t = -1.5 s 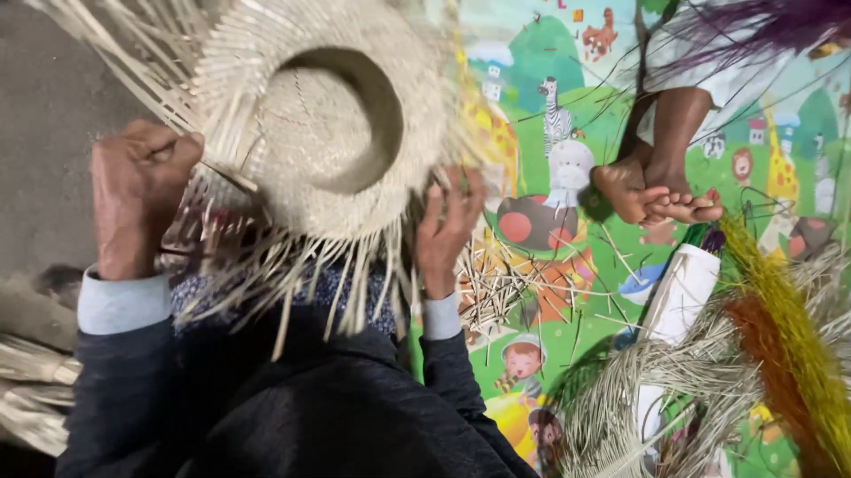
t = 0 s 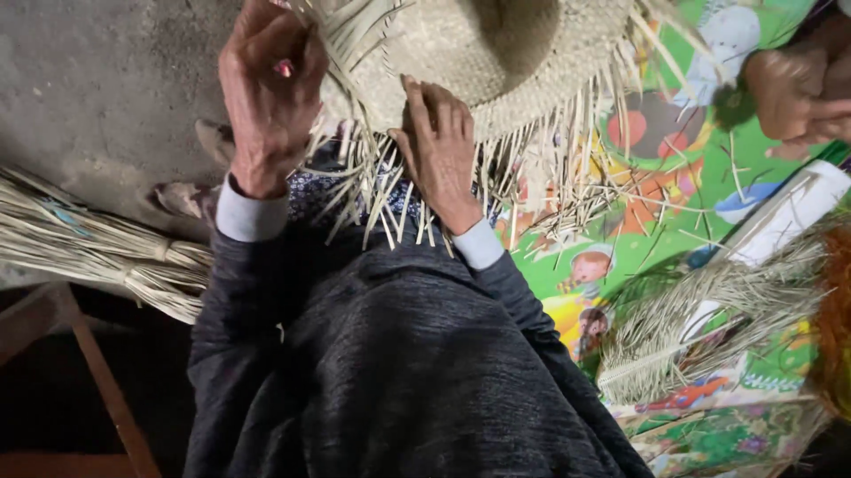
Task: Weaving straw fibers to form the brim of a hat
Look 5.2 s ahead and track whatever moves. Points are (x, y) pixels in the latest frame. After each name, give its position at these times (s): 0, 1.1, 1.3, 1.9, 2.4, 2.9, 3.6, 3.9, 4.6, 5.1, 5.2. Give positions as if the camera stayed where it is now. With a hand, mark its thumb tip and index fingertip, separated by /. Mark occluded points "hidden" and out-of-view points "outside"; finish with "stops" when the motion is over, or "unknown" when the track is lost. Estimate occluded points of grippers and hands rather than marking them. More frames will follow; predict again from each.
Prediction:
partly woven straw hat: (479, 46) (455, 51) (453, 41) (461, 28) (466, 23) (468, 24) (470, 32) (465, 34) (466, 35) (460, 35) (458, 34)
left hand: (313, 27)/(315, 56) (331, 50)/(289, 84) (335, 51)/(305, 86) (334, 65)/(327, 82) (342, 65)/(340, 75) (333, 61)/(320, 97) (320, 63)/(318, 61) (302, 56)/(313, 57) (309, 75)/(320, 77) (307, 73)/(305, 87) (311, 74)/(306, 82)
right hand: (389, 128)/(412, 82) (384, 258)/(372, 222) (504, 284)/(500, 282) (346, 64)/(341, 46) (339, 35)/(342, 36) (375, 109)/(370, 81) (341, 86)/(324, 84) (341, 107)/(349, 81) (330, 91)/(347, 86) (334, 55)/(330, 45) (333, 45)/(329, 36)

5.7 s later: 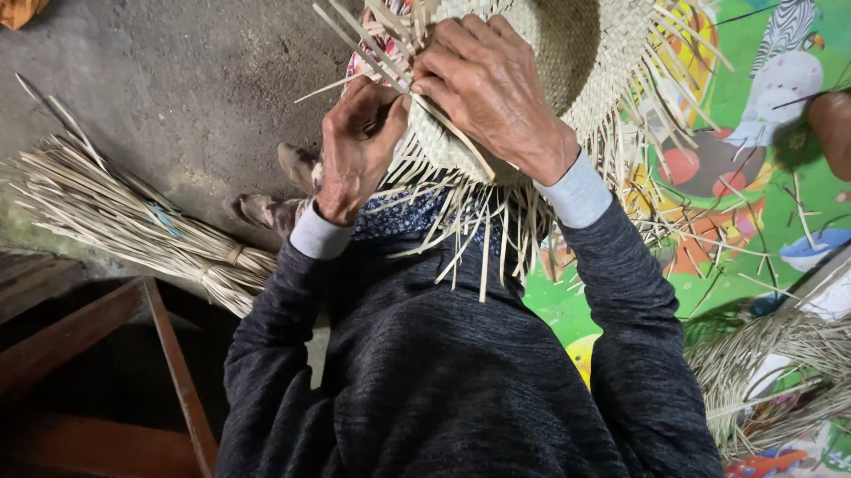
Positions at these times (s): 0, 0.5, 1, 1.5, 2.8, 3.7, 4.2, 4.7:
left hand: (405, 103)/(399, 110) (401, 98)/(394, 116) (399, 98)/(402, 105) (401, 96)/(402, 108) (410, 91)/(410, 105) (432, 94)/(426, 117) (424, 89)/(424, 105) (419, 74)/(419, 94)
right hand: (413, 79)/(431, 72) (433, 88)/(421, 60) (423, 81)/(406, 67) (425, 90)/(408, 67) (407, 73)/(406, 57) (410, 54)/(417, 56) (413, 61)/(433, 48) (448, 124)/(443, 106)

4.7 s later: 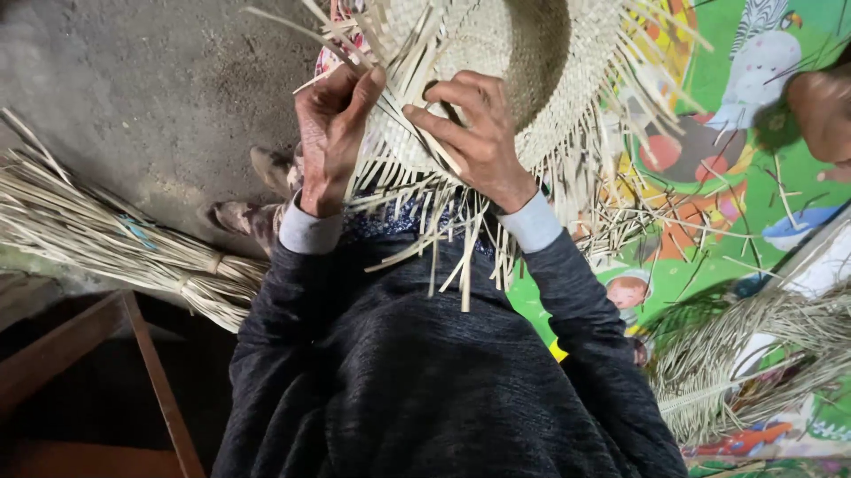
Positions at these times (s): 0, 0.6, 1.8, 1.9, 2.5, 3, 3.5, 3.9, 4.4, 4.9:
left hand: (381, 72)/(384, 94) (384, 76)/(395, 68) (354, 66)/(367, 80) (381, 83)/(374, 108) (375, 104)/(381, 104) (373, 107)/(380, 114) (387, 110)/(380, 125) (381, 105)/(380, 119) (376, 104)/(372, 118) (375, 95)/(388, 97)
right hand: (418, 122)/(411, 105) (403, 137)/(408, 115) (403, 120)/(414, 98) (405, 117)/(415, 103) (386, 115)/(397, 114) (391, 82)/(391, 80) (382, 76)/(399, 75) (453, 39)/(460, 4) (371, 93)/(369, 64) (383, 88)/(385, 93)

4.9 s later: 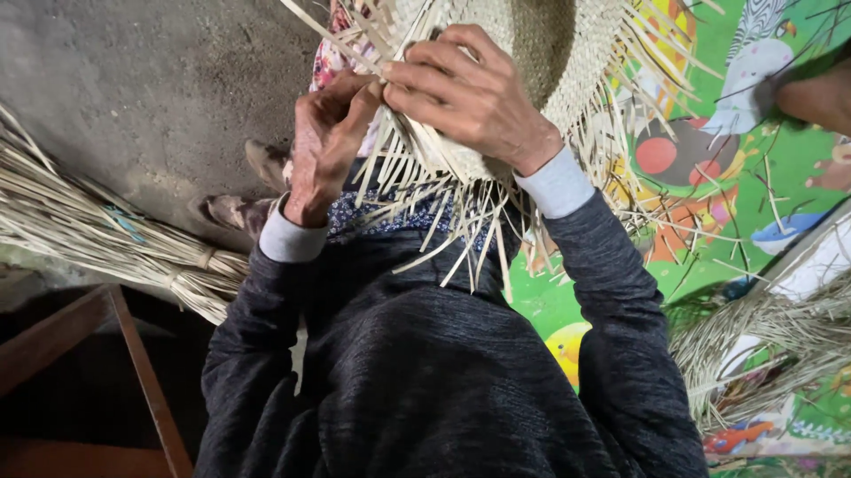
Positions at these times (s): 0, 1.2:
left hand: (377, 90)/(389, 93) (393, 96)/(391, 116)
right hand: (387, 83)/(389, 88) (377, 61)/(383, 65)

